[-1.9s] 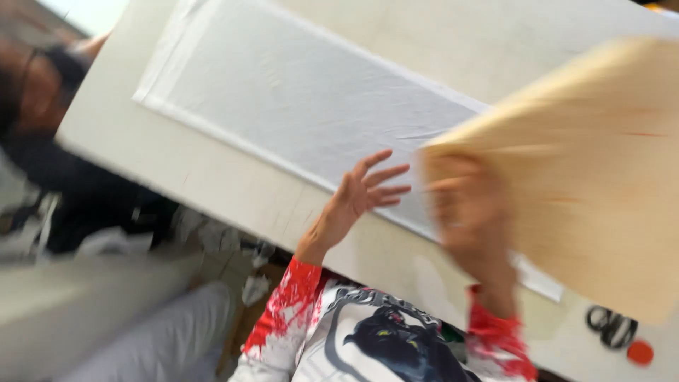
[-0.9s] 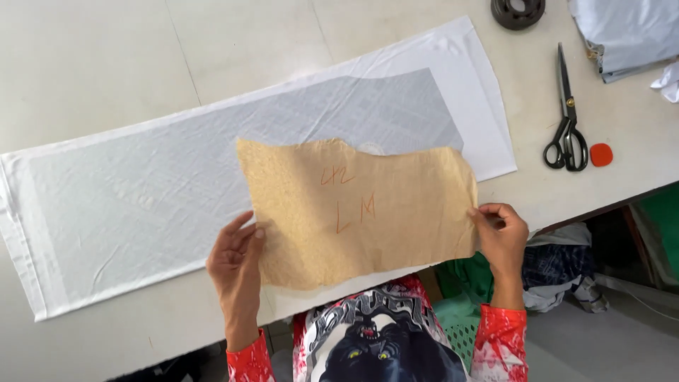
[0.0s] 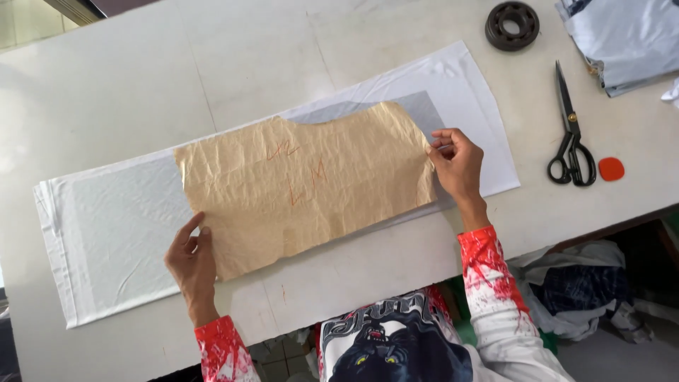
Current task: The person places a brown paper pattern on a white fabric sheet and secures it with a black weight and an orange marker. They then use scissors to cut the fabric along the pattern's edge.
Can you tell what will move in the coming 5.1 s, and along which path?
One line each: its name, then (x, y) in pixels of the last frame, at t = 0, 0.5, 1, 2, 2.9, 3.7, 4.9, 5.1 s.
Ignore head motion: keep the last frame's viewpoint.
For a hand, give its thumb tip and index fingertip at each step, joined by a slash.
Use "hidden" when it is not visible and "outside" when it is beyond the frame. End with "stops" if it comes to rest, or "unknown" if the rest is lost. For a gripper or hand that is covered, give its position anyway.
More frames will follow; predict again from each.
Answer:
brown paper pattern: (306, 189) (321, 183) (328, 180) (343, 178) (333, 182) (338, 177) (346, 168) (341, 167)
left hand: (205, 235)/(198, 218) (238, 228)/(223, 207) (248, 230)/(235, 215) (248, 237)/(236, 226) (248, 238)/(236, 230) (252, 239)/(238, 230) (451, 163)/(453, 160) (450, 165)/(454, 163)
right hand: (430, 153)/(434, 138) (439, 149)/(442, 135) (446, 150)/(454, 137) (447, 192)/(460, 191) (458, 201)/(463, 187) (468, 190)/(470, 190) (450, 191)/(450, 187) (450, 191)/(450, 187)

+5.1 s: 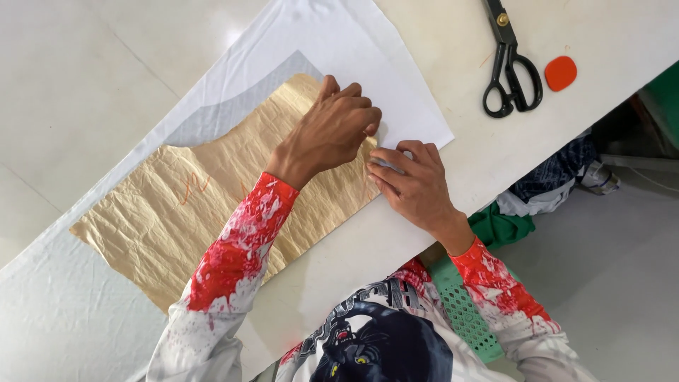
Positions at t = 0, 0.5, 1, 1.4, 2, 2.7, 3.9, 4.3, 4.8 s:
brown paper pattern: (228, 199) (229, 199) (222, 207) (219, 205) (224, 214) (220, 211) (238, 210) (231, 221) (230, 216)
left hand: (363, 135)/(366, 134) (367, 131)/(372, 127) (367, 126)/(374, 120) (261, 186)/(257, 171) (189, 315)/(182, 322) (184, 317)/(181, 329) (185, 320)/(172, 316) (172, 315)/(169, 302) (323, 193)/(327, 177)
right hand: (371, 174)/(371, 168) (371, 172)/(371, 165) (372, 175)/(368, 156) (379, 164)/(372, 151) (379, 162)/(376, 148) (377, 163)/(376, 147) (374, 168)/(370, 154) stops

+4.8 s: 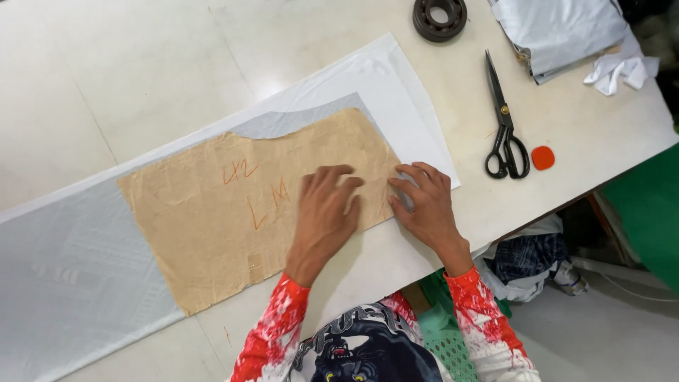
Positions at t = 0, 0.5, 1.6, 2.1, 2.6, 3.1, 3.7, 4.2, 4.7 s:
black ball bearing weight: (439, 15) (439, 15) (443, 17) (298, 176) (278, 196) (283, 195) (288, 196) stops
left hand: (352, 199)/(360, 185) (285, 227)/(286, 203) (226, 276)/(222, 270) (149, 327)/(141, 330) outside (130, 378)/(123, 381) (289, 248)/(289, 242) (393, 206)/(398, 200) (367, 203)/(372, 198)
right hand: (390, 198)/(389, 181) (396, 195)/(392, 182) (417, 27)/outside (301, 209)/(288, 144) (283, 226)/(263, 173) (284, 231)/(264, 167) (443, 213)/(443, 204) (502, 180)/(507, 170) (557, 172)/(566, 155)

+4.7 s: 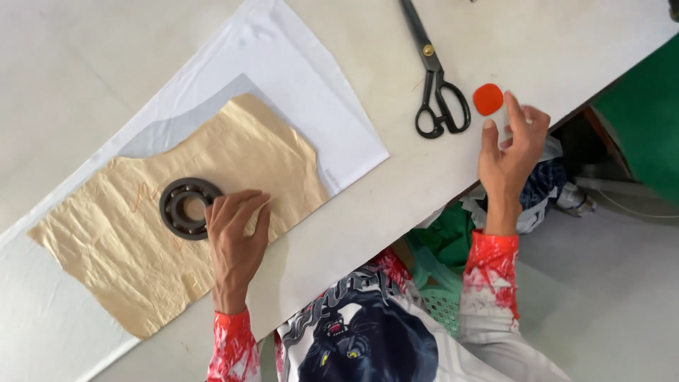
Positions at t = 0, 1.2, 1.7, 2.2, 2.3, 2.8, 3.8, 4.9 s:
orange tailor's chalk: (488, 99) (324, 213) (356, 233) (370, 232) (369, 224) (393, 211) (363, 189) (321, 152)
left hand: (268, 203)/(271, 197) (300, 228)/(299, 218) (298, 230)/(296, 222) (299, 168)/(304, 163) (296, 150)/(306, 146) (306, 145)/(310, 141) (306, 143)/(304, 148) (302, 139)/(312, 141)
right hand: (493, 119)/(503, 95) (318, 214)/(334, 225) (349, 232)/(360, 248) (366, 228)/(382, 250) (367, 228)/(388, 251) (389, 212)/(388, 220) (357, 190)/(367, 210) (327, 150)/(344, 173)

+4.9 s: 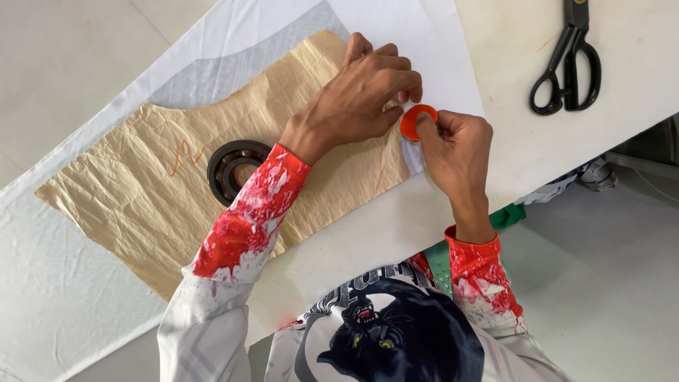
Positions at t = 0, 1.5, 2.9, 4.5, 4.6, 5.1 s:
orange tailor's chalk: (419, 122) (416, 123) (416, 136) hidden (426, 140) (418, 151)
left hand: (391, 101)/(406, 107) (401, 107)/(400, 107) (387, 134)/(381, 121) outside outside (382, 168)/(374, 167)
right hand: (423, 119)/(450, 153) (417, 121)/(417, 143) (418, 143)/(424, 127) unknown

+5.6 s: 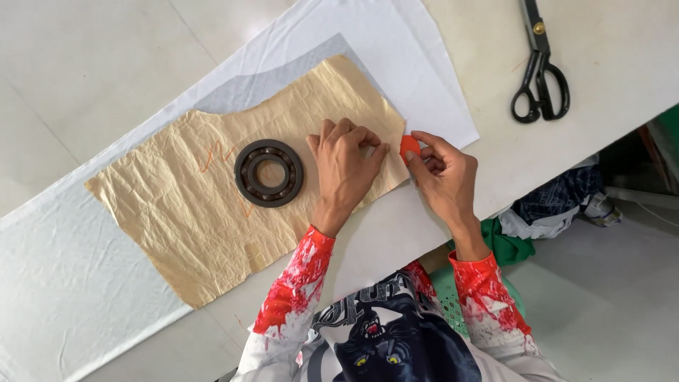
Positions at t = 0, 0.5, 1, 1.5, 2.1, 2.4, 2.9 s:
orange tailor's chalk: (411, 149) (407, 150) (414, 152) (412, 162) (408, 166) (462, 159) (490, 164)
left hand: (385, 149)/(376, 148) (381, 151)/(376, 152) (381, 160)/(375, 159) (379, 174)/(371, 175) (380, 174)/(371, 179) (380, 171)/(373, 174) (357, 166)/(368, 166)
right hand: (411, 154)/(414, 136) (404, 157)/(410, 139) (411, 160)/(412, 144) (410, 170)/(409, 155) (405, 173)/(402, 161) (470, 159)/(465, 142) (517, 163)/(530, 148)

